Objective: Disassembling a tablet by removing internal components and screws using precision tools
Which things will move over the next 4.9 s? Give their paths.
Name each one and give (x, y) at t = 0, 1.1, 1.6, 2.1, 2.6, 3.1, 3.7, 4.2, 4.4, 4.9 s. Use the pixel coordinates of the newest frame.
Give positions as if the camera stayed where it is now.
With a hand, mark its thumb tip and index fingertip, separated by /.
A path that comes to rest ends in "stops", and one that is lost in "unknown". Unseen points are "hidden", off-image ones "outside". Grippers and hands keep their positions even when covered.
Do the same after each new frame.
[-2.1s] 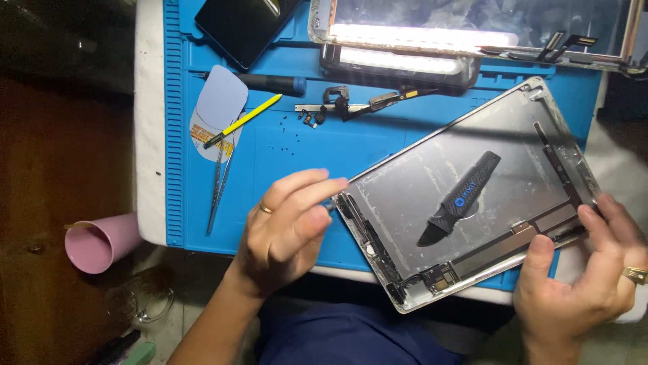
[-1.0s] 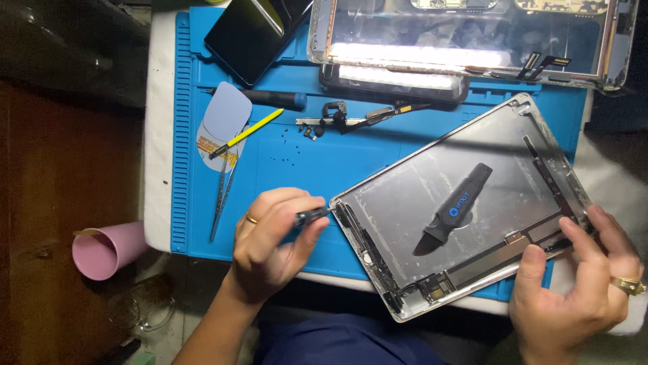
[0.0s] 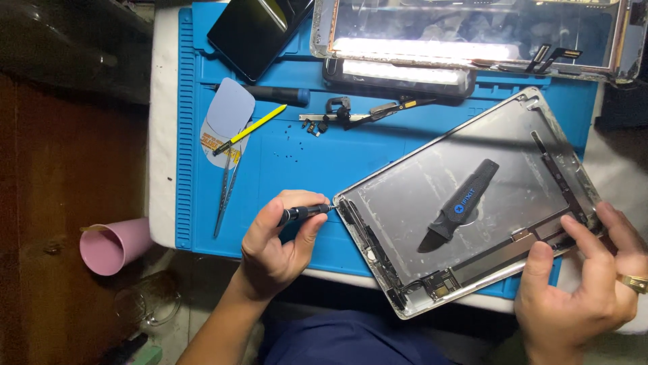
black precision screwdriver: (304, 212) (310, 217) (305, 214) (303, 212) (299, 208) (320, 220) (312, 214) (306, 211) (302, 210) (299, 206)
left hand: (319, 222)/(280, 204) (330, 219)/(316, 214) (327, 220)/(281, 208) (324, 219)/(276, 202) (323, 216)/(268, 197) (326, 223)/(306, 218) (331, 216)/(319, 207) (328, 217)/(282, 202) (325, 217)/(272, 200) (321, 212)/(268, 199)

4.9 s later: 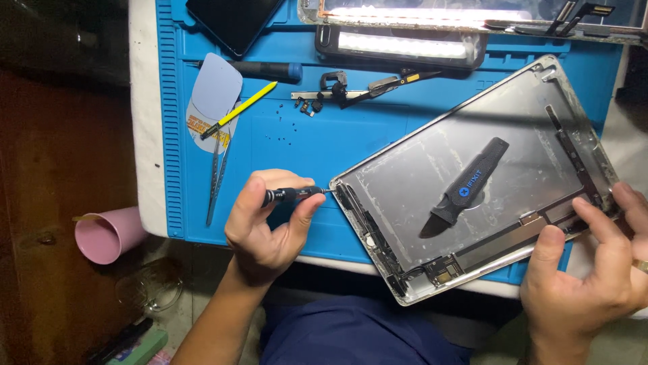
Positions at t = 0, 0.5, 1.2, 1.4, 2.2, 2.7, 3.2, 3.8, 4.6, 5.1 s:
black precision screwdriver: (292, 194) (286, 188) (308, 201) (314, 208) (261, 205) (230, 206) (224, 206) (230, 203) stops
left hand: (316, 199)/(255, 187) (313, 193)/(249, 170) (319, 207)/(310, 190) (322, 216)/(299, 217) (290, 209)/(210, 190) (262, 206)/(179, 188) (256, 205)/(170, 190) (262, 203)/(174, 181) stops
right hand: (557, 225)/(579, 202) (555, 226)/(580, 203) (555, 227)/(578, 203) (556, 225)/(578, 203) (478, 219)/(486, 214) (348, 188)/(362, 200) (340, 190)/(345, 200) (334, 191)/(349, 190) stops

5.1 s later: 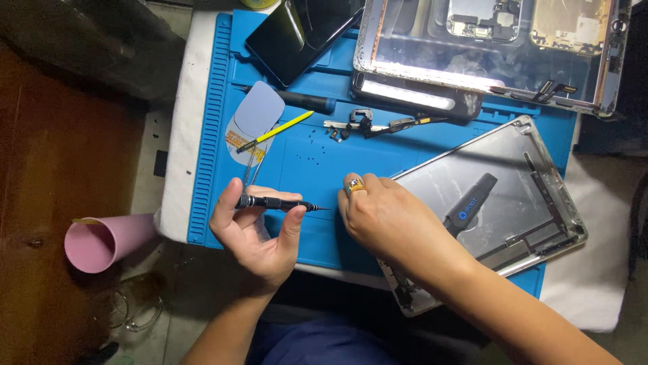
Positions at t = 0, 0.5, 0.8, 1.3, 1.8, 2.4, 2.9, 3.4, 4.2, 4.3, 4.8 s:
black precision screwdriver: (276, 204) (277, 204) (322, 216) (337, 216) (341, 213) (346, 210) (350, 206) (351, 200) (343, 199) stops
black iFixit pry blade: (470, 205) (470, 205) (470, 205) (470, 205) (450, 228) (408, 210) (401, 210) (396, 208) (393, 212) stops
left hand: (302, 210)/(231, 182) (305, 209)/(237, 181) (339, 225)/(326, 210) (345, 225)/(328, 215) (348, 224)/(330, 210) (347, 219)/(340, 208) (347, 217)/(341, 202) (347, 215)/(341, 195) (345, 211)/(330, 192) (343, 209)/(328, 190) (345, 210)/(334, 186)
right hand: (357, 205)/(364, 205) (360, 203)/(363, 201) (373, 204)/(365, 202) (404, 211)/(379, 201) (488, 223)/(461, 204) (419, 232)/(417, 207) (405, 234)/(404, 208) (403, 232)/(400, 206) (400, 237)/(400, 209) stops

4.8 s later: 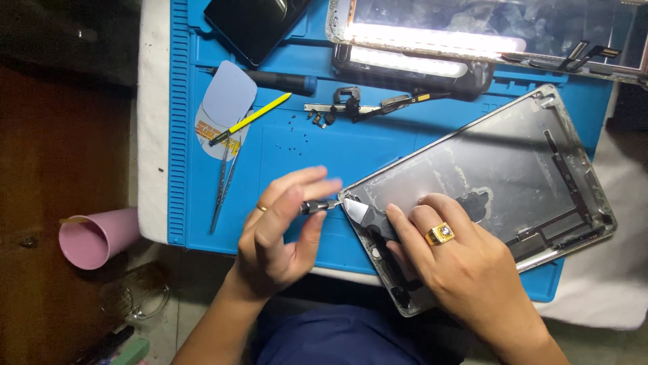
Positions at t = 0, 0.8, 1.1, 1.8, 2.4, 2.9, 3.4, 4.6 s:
left hand: (323, 216)/(300, 197) (325, 220)/(301, 206) (322, 218)/(304, 206) (332, 224)/(310, 210) (326, 224)/(302, 210) (330, 218)/(294, 205) (331, 223)/(304, 212) (329, 218)/(310, 205)

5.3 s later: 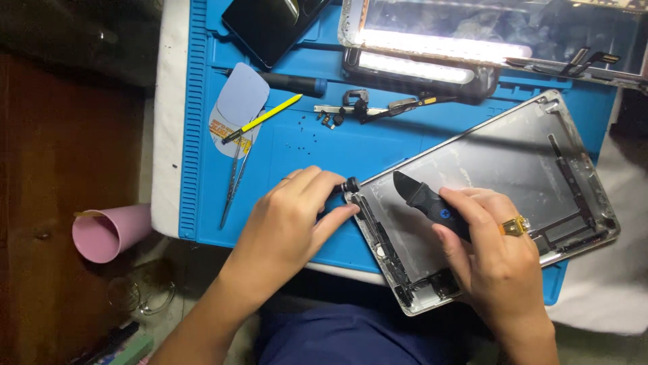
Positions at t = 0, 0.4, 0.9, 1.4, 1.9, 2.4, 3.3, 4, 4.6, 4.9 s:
black precision screwdriver: (342, 188) (356, 201) (287, 163) (229, 196) (321, 216) (324, 216) hidden hidden (343, 212) (344, 213)
black iFixit pry blade: (435, 206) (441, 205) (438, 203) (411, 212) (401, 213) (403, 213) (391, 220) (385, 220) stops
left hand: (353, 211)/(341, 189) (333, 210)/(335, 212) (285, 175)/(287, 166) (255, 197)/(276, 175) (351, 217)/(340, 205) (352, 219)/(328, 208) (352, 221)/(352, 204) (344, 220)/(338, 214) (337, 225)/(330, 214) (340, 223)/(330, 211)
right hand: (439, 224)/(447, 192) (445, 222)/(453, 191) (444, 222)/(453, 192) (418, 227)/(425, 199) (411, 229)/(413, 200) (412, 229)/(416, 200) (404, 233)/(404, 207) (399, 233)/(396, 208) stops

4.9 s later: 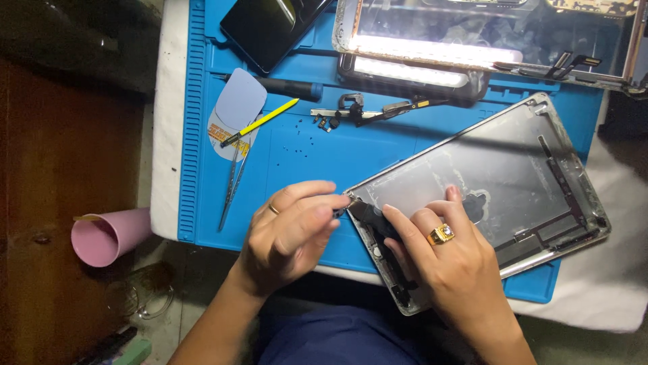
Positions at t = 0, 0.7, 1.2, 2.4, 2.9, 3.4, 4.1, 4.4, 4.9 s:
black precision screwdriver: (338, 212) (321, 212) (317, 212) (220, 172) (209, 171) (220, 170) (210, 172) (246, 199) (326, 215)
left hand: (334, 223)/(323, 210) (338, 220)/(306, 203) (336, 219)/(298, 204) (245, 173)/(223, 161) (238, 167)/(213, 156) (245, 167)/(223, 161) (234, 166)/(210, 161) (279, 201)/(235, 182) (341, 225)/(313, 213)

